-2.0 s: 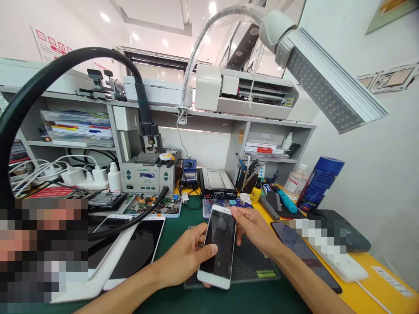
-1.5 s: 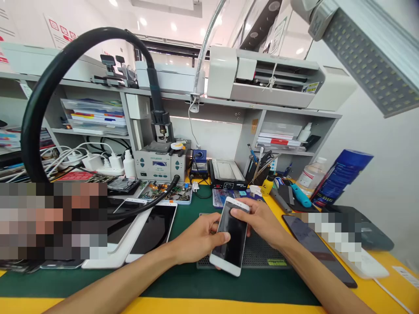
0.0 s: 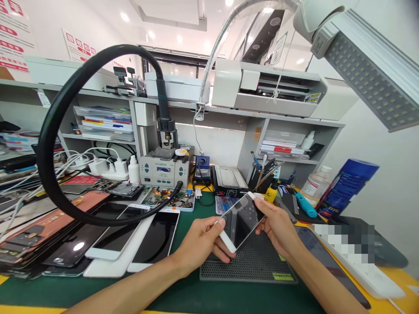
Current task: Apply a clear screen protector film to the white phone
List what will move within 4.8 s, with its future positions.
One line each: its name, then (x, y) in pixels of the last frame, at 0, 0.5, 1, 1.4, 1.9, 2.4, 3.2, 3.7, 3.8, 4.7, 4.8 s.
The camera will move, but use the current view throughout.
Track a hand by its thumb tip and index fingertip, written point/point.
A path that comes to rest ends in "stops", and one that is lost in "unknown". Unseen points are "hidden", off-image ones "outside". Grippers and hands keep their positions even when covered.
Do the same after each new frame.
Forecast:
white smartphone: (240, 222) (248, 234) (243, 257) (246, 266) (241, 270) (244, 273) (231, 261) (232, 265) (232, 264) (226, 276) (227, 278)
left hand: (232, 218)/(232, 234) (242, 238)/(238, 259) (248, 249)/(251, 266) (236, 226)/(233, 276) (250, 254)/(250, 243) (234, 222)/(238, 265) (237, 231)/(238, 233) (239, 234)/(241, 235) (240, 234)/(242, 237) (245, 251)/(233, 263) (246, 255)/(228, 263)
right hand: (254, 199)/(247, 202) (253, 203)/(248, 209) (246, 215)/(234, 216) (241, 221)/(230, 222) (238, 225)/(227, 232) (238, 228)/(228, 236) (237, 243)/(228, 219) (244, 220)/(229, 223) (246, 215)/(231, 228) (243, 255)/(230, 233) (242, 254)/(232, 240)

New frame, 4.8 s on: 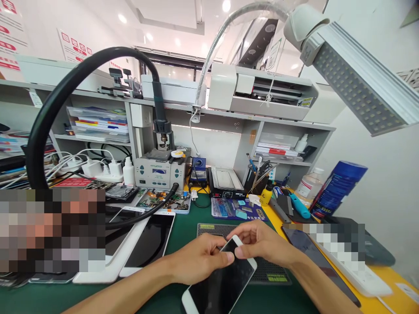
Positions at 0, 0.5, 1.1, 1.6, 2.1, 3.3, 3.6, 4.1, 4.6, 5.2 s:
white smartphone: (221, 280) (221, 283) (239, 224) (237, 225) (237, 225) (233, 220) (229, 220) (226, 225) (225, 227) (231, 232)
left hand: (239, 256)/(222, 265) (240, 259)/(218, 264) (216, 211)/(223, 237) (217, 211)/(220, 247) (223, 219)/(221, 239) (230, 232)/(223, 223) (232, 231)/(221, 219) (215, 210)/(206, 223) (217, 209)/(209, 228) (218, 217)/(216, 238)
right hand: (236, 256)/(227, 242) (235, 230)/(230, 247) (248, 204)/(249, 214) (249, 203)/(247, 213) (250, 202)/(248, 213) (251, 205)/(248, 219) (247, 208)/(246, 224) (243, 212)/(244, 227) (229, 221)/(236, 220) (244, 209)/(250, 225)

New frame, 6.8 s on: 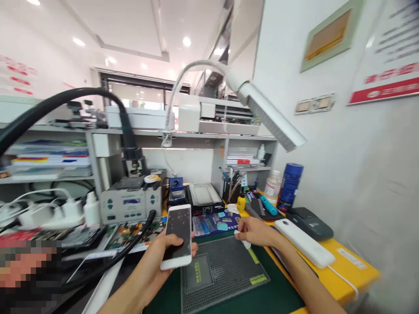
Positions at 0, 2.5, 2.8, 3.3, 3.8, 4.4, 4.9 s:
white smartphone: (178, 235) (197, 245) (189, 252) (188, 236) (183, 238) (181, 239) (187, 242)
small white cleaning wipe: (242, 239) (203, 214) (199, 217) (173, 260) (174, 263) (186, 267) (196, 236)
left hand: (184, 239)/(186, 227) (195, 231)/(202, 259) (188, 226)/(204, 245) (180, 219)/(198, 226) (184, 222)/(193, 240) (179, 221)/(186, 228) (183, 224)/(198, 230)
right hand: (237, 235)/(241, 233) (204, 218)/(199, 218) (200, 223)/(195, 218) (171, 266)/(174, 263) (166, 263)/(175, 265) (182, 272)/(190, 271) (196, 234)/(201, 238)

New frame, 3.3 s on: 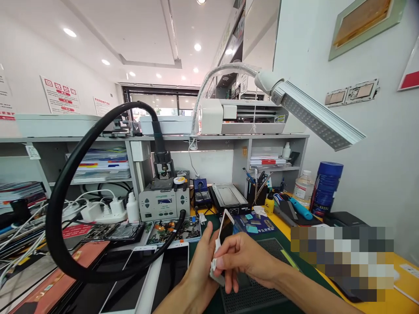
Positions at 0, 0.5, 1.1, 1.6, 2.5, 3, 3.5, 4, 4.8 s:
white smartphone: (224, 237) (221, 239) (217, 240) (224, 243) (232, 254) (241, 275) (225, 250) (223, 247) (219, 247)
small white cleaning wipe: (215, 260) (217, 263) (228, 267) (235, 238) (251, 222) (243, 230) (221, 286) (220, 268) (219, 214)
left hand: (215, 220)/(232, 228) (219, 224)/(231, 242) (213, 223)/(221, 230) (218, 225)/(233, 232) (228, 230)/(249, 251) (235, 240)/(258, 265) (220, 227)/(233, 235) (219, 229)/(230, 241) (209, 219)/(228, 229)
right hand: (216, 266)/(215, 263) (211, 263)/(218, 265) (225, 272)/(231, 272) (233, 236)/(238, 241) (248, 216)/(253, 223) (241, 225)/(248, 232) (226, 276)/(231, 279) (224, 257)/(230, 266) (221, 214)/(222, 222)

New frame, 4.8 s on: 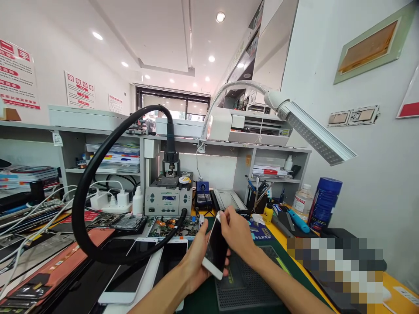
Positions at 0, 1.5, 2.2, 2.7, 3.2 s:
white smartphone: (217, 245) (215, 236) (213, 238) (214, 239) (216, 245)
small white cleaning wipe: (220, 215) (260, 231) stops
left hand: (211, 218)/(227, 229) (211, 217)/(224, 224) (212, 220)/(217, 232) (209, 219)/(223, 226) (209, 220)/(225, 232)
right hand: (222, 215)/(222, 223) (230, 258)/(230, 252) (223, 269)/(217, 256) (227, 264)/(220, 257) (238, 240)/(231, 249)

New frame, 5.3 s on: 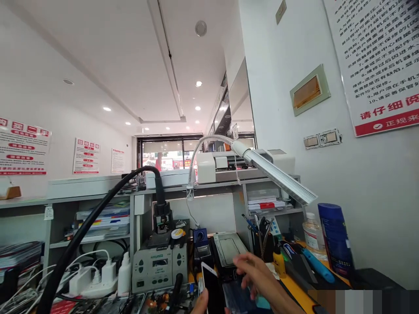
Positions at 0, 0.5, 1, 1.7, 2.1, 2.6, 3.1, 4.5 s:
white smartphone: hidden hidden outside outside outside outside outside (272, 283)

